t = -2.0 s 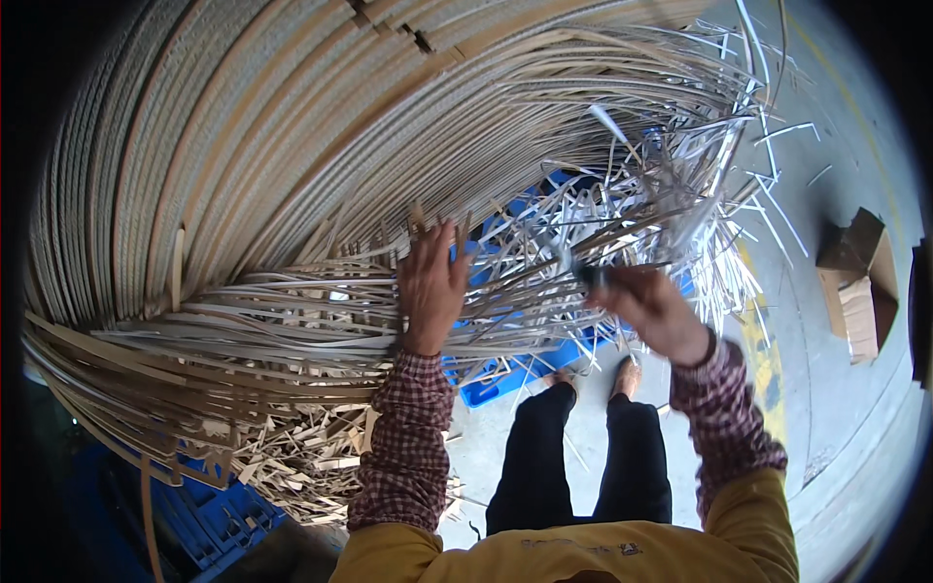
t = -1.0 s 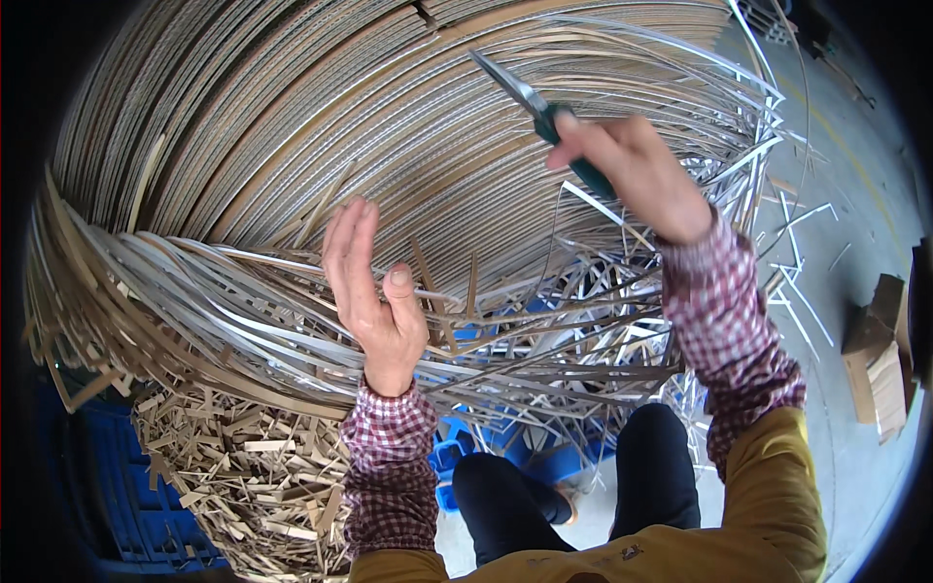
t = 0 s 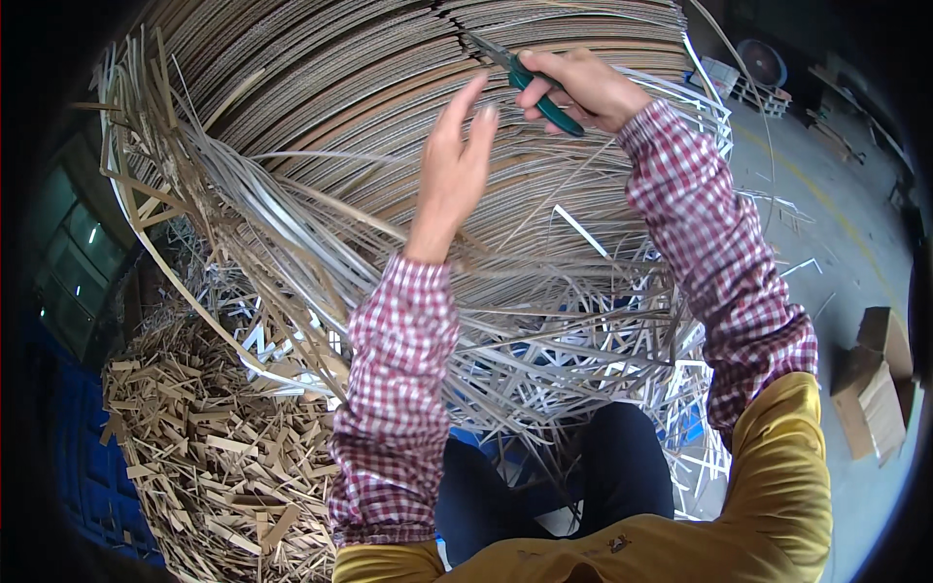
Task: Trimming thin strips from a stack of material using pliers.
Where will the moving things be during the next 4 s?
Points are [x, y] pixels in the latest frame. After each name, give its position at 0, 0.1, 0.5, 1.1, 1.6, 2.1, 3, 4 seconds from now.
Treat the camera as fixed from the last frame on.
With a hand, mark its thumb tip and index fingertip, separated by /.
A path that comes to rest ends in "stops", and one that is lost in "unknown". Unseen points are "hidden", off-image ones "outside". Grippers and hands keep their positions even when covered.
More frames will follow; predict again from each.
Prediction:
green-handled pliers: [522, 77] [517, 71] [528, 56] [641, 259] [544, 98] [558, 73] [542, 183] [540, 142]
bundle of thin cardboard strips: [367, 280] [367, 280] [367, 280] [367, 280] [367, 280] [367, 280] [376, 310] [385, 307]
left hand: [491, 110]/[485, 81] [502, 71]/[503, 50] [513, 53]/[511, 45] [403, 223]/[393, 194] [409, 202]/[401, 172] [398, 214]/[392, 187] [442, 245]/[432, 214] [464, 240]/[458, 212]
right hand: [521, 58]/[522, 92] [513, 50]/[516, 86] [524, 31]/[542, 74] [637, 270]/[644, 290] [538, 78]/[553, 123] [548, 53]/[571, 91] [554, 180]/[558, 218] [539, 128]/[543, 168]

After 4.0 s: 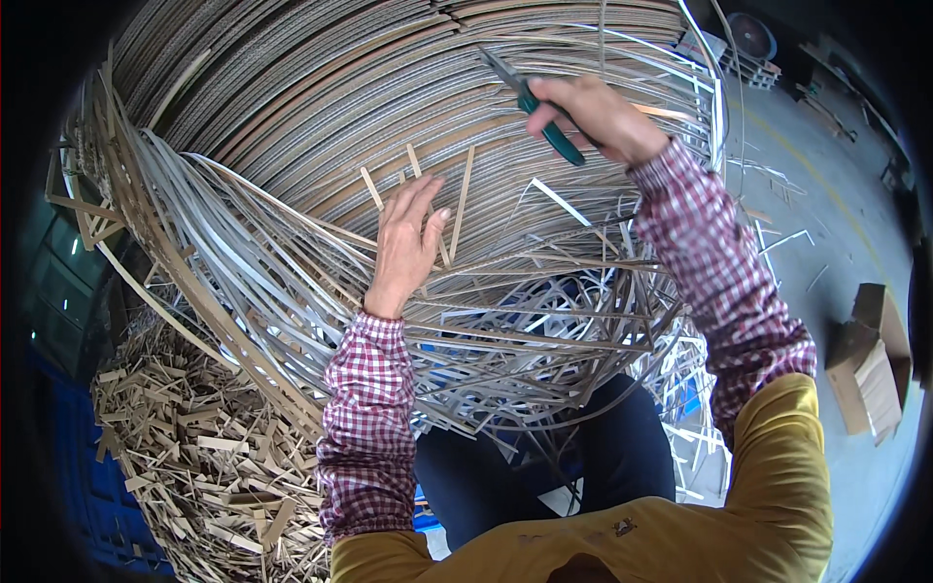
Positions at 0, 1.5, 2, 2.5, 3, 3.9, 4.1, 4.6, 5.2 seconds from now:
green-handled pliers: [529, 102] [547, 194] [539, 193] [517, 100] [527, 199] [526, 108] [508, 78] [516, 134] [506, 58]
left hand: [447, 212]/[439, 182] [436, 195]/[430, 151] [412, 236]/[408, 235] [403, 241]/[392, 232] [419, 200]/[412, 174] [438, 218]/[430, 189] [435, 222]/[427, 196] [430, 208]/[423, 178] [414, 201]/[410, 178]
right hand: [528, 86]/[533, 130] [554, 196]/[575, 237] [546, 178]/[565, 218] [510, 81]/[528, 121] [540, 192]/[554, 230] [534, 97]/[542, 143] [511, 56]/[509, 99] [516, 118]/[529, 164] [493, 34]/[519, 73]

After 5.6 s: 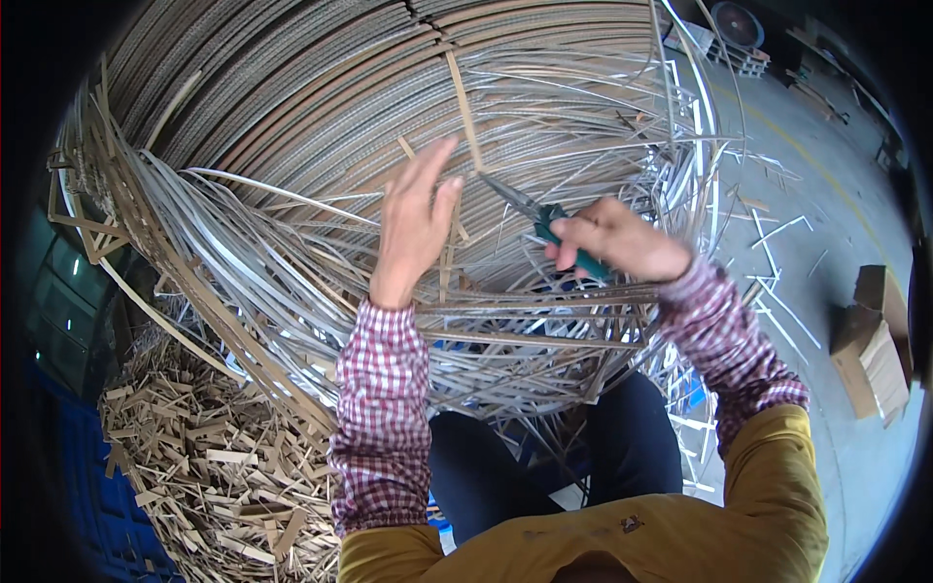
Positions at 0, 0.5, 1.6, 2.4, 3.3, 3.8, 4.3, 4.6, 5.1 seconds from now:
green-handled pliers: [545, 222] [510, 102] [503, 104] [515, 124] [535, 293] [513, 106] [491, 208] [540, 122] [519, 97]
bundle of thin cardboard strips: [372, 294] [374, 308] [369, 322] [381, 313] [381, 310] [378, 307] stops
left hand: [459, 178]/[453, 149] [436, 268]/[446, 259] [404, 194]/[403, 176] [433, 207]/[421, 187] [433, 197]/[424, 167] [438, 222]/[432, 208] [442, 188]/[434, 161] [412, 201]/[423, 205] [414, 210]/[426, 211]
right hand: [553, 224]/[566, 265] [509, 87]/[514, 119] [499, 83]/[501, 122] [517, 117]/[521, 156] [522, 267]/[540, 294] [513, 84]/[516, 123] [492, 193]/[515, 228] [545, 109]/[553, 163] [516, 78]/[527, 117]

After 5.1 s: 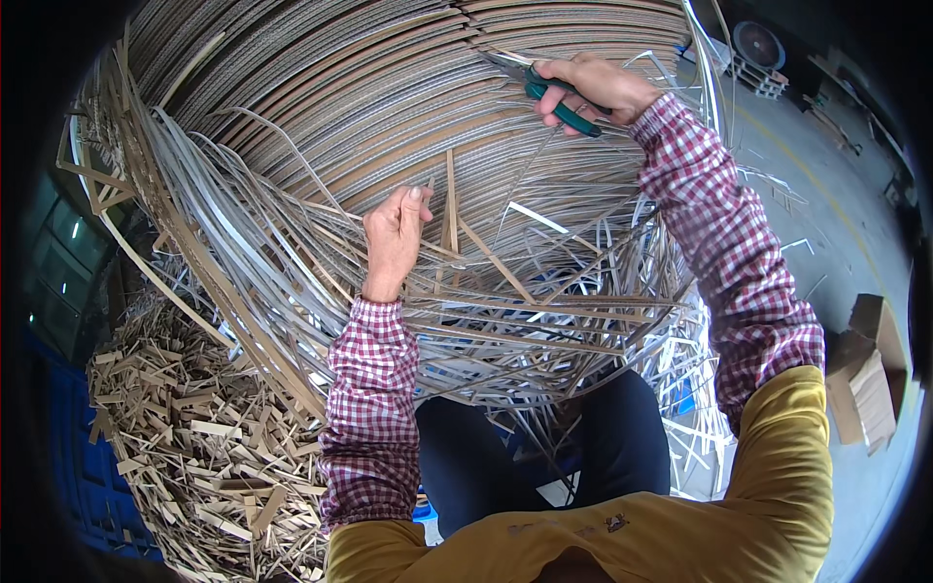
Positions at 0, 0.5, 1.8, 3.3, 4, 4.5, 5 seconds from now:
green-handled pliers: [536, 83] [529, 82] [567, 82] [542, 110] [541, 98] [524, 88] [557, 190]
left hand: [418, 189]/[430, 191] [414, 192]/[428, 197] [427, 218]/[410, 225] [434, 192]/[441, 192] [456, 202]/[457, 200] [451, 195]/[450, 188] [461, 217]/[461, 207]
right hand: [535, 64]/[543, 105] [528, 61]/[536, 104] [579, 68]/[573, 111] [544, 93]/[548, 135] [546, 82]/[544, 125] [528, 74]/[522, 111] [571, 178]/[576, 219]

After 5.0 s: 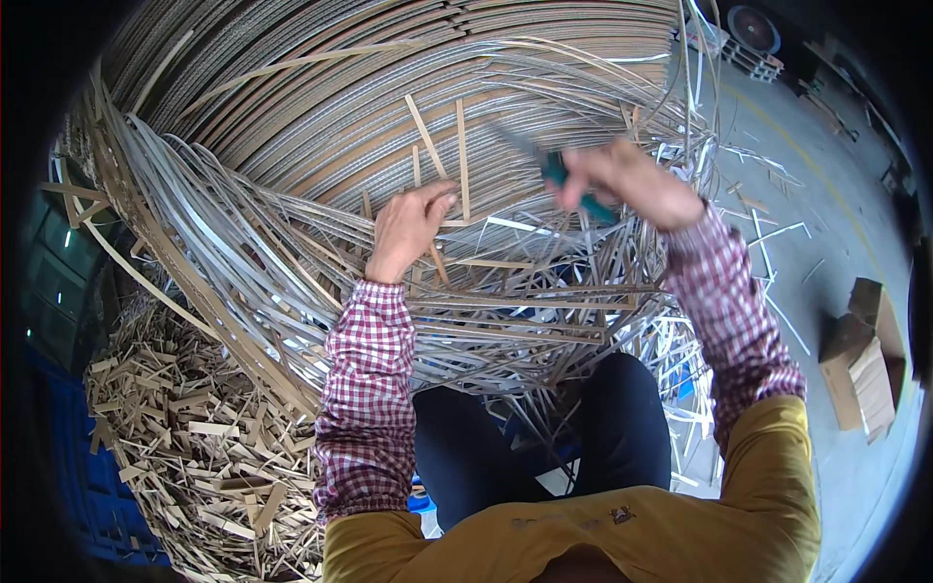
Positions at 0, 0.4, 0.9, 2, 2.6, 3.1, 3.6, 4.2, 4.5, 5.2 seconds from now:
green-handled pliers: [555, 171] [523, 90] [536, 96] [527, 83] [563, 212] [519, 83] [546, 188] [551, 260] [541, 136] [550, 275]
bundle of thin cardboard strips: [372, 268] [375, 265] [375, 267] [374, 263] [375, 262] [379, 264] [376, 262] [427, 256] [379, 263] [382, 265]
left hand: [456, 199]/[457, 189] [454, 190]/[455, 178] [440, 183]/[436, 165] [462, 203]/[460, 192] [471, 195]/[476, 181] [467, 193]/[469, 184] [452, 196]/[452, 192] [475, 182]/[479, 151] [453, 210]/[448, 200] [475, 184]/[475, 154]
right hand: [570, 158]/[576, 200] [522, 71]/[528, 118] [538, 90]/[548, 131] [538, 63]/[524, 96] [569, 193]/[576, 236] [519, 59]/[518, 97] [548, 177]/[564, 215] [539, 250]/[558, 283] [542, 132]/[553, 169] [556, 256]/[569, 287]

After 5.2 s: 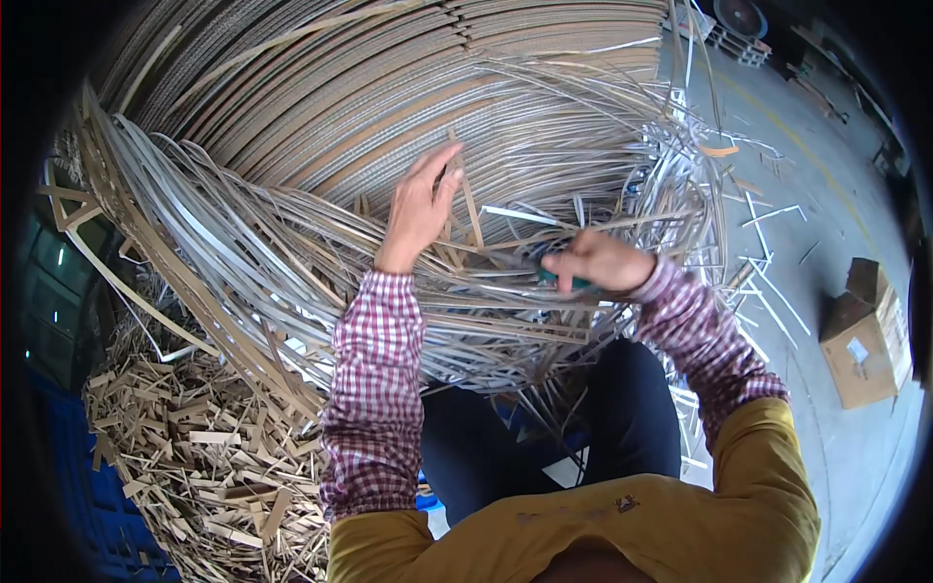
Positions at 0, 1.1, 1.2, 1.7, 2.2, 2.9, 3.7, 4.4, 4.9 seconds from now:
green-handled pliers: [545, 267] [509, 84] [505, 79] [539, 186] [525, 91] [539, 258] [561, 246] [517, 131] [522, 102]
left hand: [463, 178]/[462, 146] [465, 203]/[463, 192] [462, 203]/[462, 192] [460, 189]/[455, 150] [453, 217]/[450, 196] [462, 174]/[469, 157] [474, 187]/[477, 172] [450, 191]/[446, 167] [449, 183]/[440, 158]
right hand: [550, 247]/[564, 278] [510, 66]/[513, 102] [500, 61]/[505, 97] [542, 180]/[549, 208] [530, 79]/[536, 118] [544, 242]/[560, 273] [566, 242]/[578, 268] [510, 151]/[526, 183] [522, 84]/[522, 117]

